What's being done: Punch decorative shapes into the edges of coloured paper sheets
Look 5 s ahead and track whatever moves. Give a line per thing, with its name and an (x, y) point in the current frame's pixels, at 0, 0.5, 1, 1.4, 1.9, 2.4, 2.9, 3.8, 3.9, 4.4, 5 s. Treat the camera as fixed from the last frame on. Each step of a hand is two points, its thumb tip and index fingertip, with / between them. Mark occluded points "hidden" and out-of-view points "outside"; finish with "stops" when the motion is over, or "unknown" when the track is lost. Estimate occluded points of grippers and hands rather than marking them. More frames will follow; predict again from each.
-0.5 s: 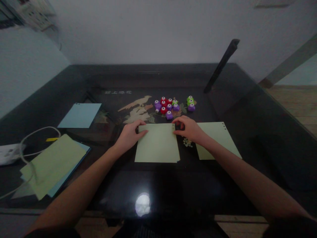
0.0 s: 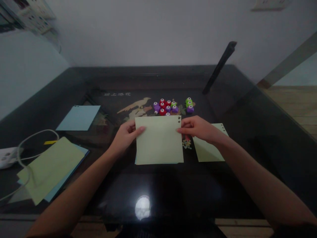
light green paper sheet: (158, 139) (161, 138) (155, 142) (154, 144) (155, 143) (168, 152) (165, 155) (165, 155) (165, 156) (166, 158) (166, 158)
purple craft punch: (168, 114) (168, 114) (168, 114) (168, 115) (177, 112) (201, 135) (196, 139) (194, 140) (194, 140) (190, 143) (190, 143)
left hand: (146, 128)/(146, 127) (150, 134)/(149, 135) (147, 139)/(139, 146) (147, 139)/(140, 145) (147, 139)/(140, 145) (157, 147)/(149, 157) (155, 148)/(147, 157) (155, 149)/(146, 158) (155, 150)/(146, 159) (155, 151)/(151, 158) (156, 151)/(152, 158)
right hand: (176, 132)/(184, 134) (178, 130)/(186, 132) (178, 122)/(179, 128) (163, 116)/(171, 118) (174, 117)/(176, 113) (196, 142)/(195, 135) (193, 146)/(189, 137) (195, 138)/(188, 141) (195, 138)/(189, 141) (188, 144)/(186, 144) (187, 144)/(185, 143)

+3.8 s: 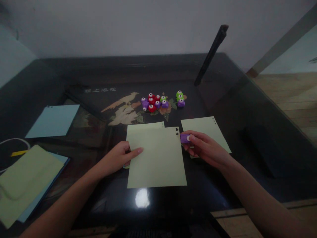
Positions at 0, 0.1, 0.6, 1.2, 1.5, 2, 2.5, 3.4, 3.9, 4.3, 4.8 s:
left hand: (144, 150)/(136, 160) (144, 151)/(135, 161) (145, 152)/(141, 159) (145, 152)/(142, 159) (145, 152)/(142, 160) (146, 152)/(141, 161) (145, 152)/(145, 159) (146, 153)/(146, 158) (146, 153)/(147, 157) (146, 153)/(146, 158) (146, 152)/(144, 159)
right hand: (186, 136)/(179, 138) (185, 136)/(180, 138) (179, 143)/(177, 142) (178, 143)/(176, 141) (178, 145)/(176, 141) (177, 144)/(176, 141) stops

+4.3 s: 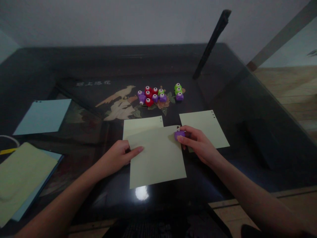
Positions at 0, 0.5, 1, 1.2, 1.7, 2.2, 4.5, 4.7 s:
light green paper sheet: (157, 155) (156, 154) (157, 153) (157, 150) (154, 149) (140, 137) (215, 120) (208, 128)
purple craft punch: (179, 135) (179, 134) (179, 134) (180, 133) (181, 132) (184, 129) hidden (181, 100)
left hand: (143, 148)/(144, 154) (143, 148)/(142, 155) (144, 149)/(143, 155) (144, 147)/(138, 155) (142, 143)/(137, 149) (129, 132)/(124, 138) (193, 108)/(193, 105) (191, 116)/(191, 110)
right hand: (176, 138)/(176, 134) (175, 137)/(176, 133) (175, 137)/(176, 133) (175, 136)/(176, 133) (177, 134)/(176, 130) (183, 129)/(178, 124) (228, 112)/(228, 112) (220, 119)/(221, 118)

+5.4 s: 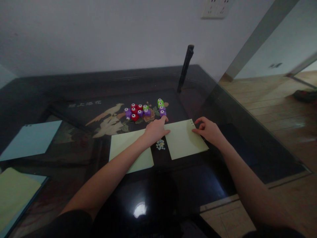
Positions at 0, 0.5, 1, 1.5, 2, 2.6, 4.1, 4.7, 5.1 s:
light green paper sheet: (130, 149) (130, 149) (130, 149) (130, 151) (128, 149) (128, 153) (129, 150) (128, 149) (136, 156)
red craft punch: (134, 117) (134, 117) (134, 117) (134, 117) (134, 117) (134, 117) (134, 117) (135, 115) (163, 128)
left hand: (168, 131)/(167, 123) (140, 119)/(142, 117) (120, 147)/(116, 132) (118, 147)/(116, 136) (113, 141)/(113, 134) (112, 138)/(111, 136) (119, 146)/(115, 154) (118, 145)/(114, 153) (122, 150)/(118, 159)
right hand: (193, 131)/(196, 126) (184, 124)/(187, 125) (143, 138)/(143, 126) (145, 135)/(145, 133) (144, 130)/(148, 131) (146, 135)/(147, 131) (139, 116)/(138, 114) (135, 119)/(135, 114) (160, 129)/(162, 124)

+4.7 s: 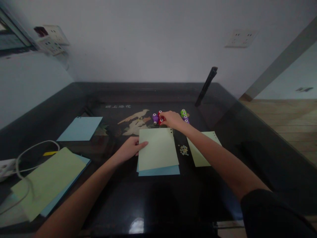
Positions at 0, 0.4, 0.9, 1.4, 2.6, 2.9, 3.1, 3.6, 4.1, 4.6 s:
light green paper sheet: (158, 148) (165, 155) (168, 164) (166, 163) (167, 167) stops
red craft punch: (161, 120) (192, 133) (197, 143) (194, 145) (195, 148) (194, 147) (194, 147) (191, 148) stops
left hand: (149, 143)/(144, 149) (154, 148)/(148, 156) (159, 154)/(152, 161) (156, 153)/(149, 161) (158, 156)/(151, 164) stops
right hand: (161, 123)/(161, 120) (191, 134)/(191, 130) (192, 148)/(192, 143) (196, 144)/(186, 139) (192, 147)/(191, 148) (190, 147)/(190, 148) (190, 147)/(190, 148) (189, 148)/(188, 148) stops

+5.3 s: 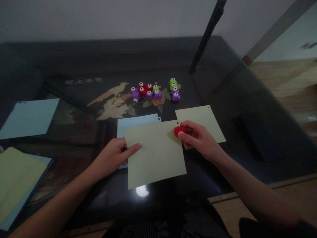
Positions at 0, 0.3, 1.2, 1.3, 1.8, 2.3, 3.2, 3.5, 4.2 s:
right hand: (176, 135)/(177, 131) (176, 134)/(177, 131) (176, 135)/(177, 132) (176, 135)/(177, 132) (176, 134)/(178, 132) (176, 133)/(178, 132) (174, 131)/(175, 130) (173, 131)/(173, 130) (173, 129)/(172, 127)

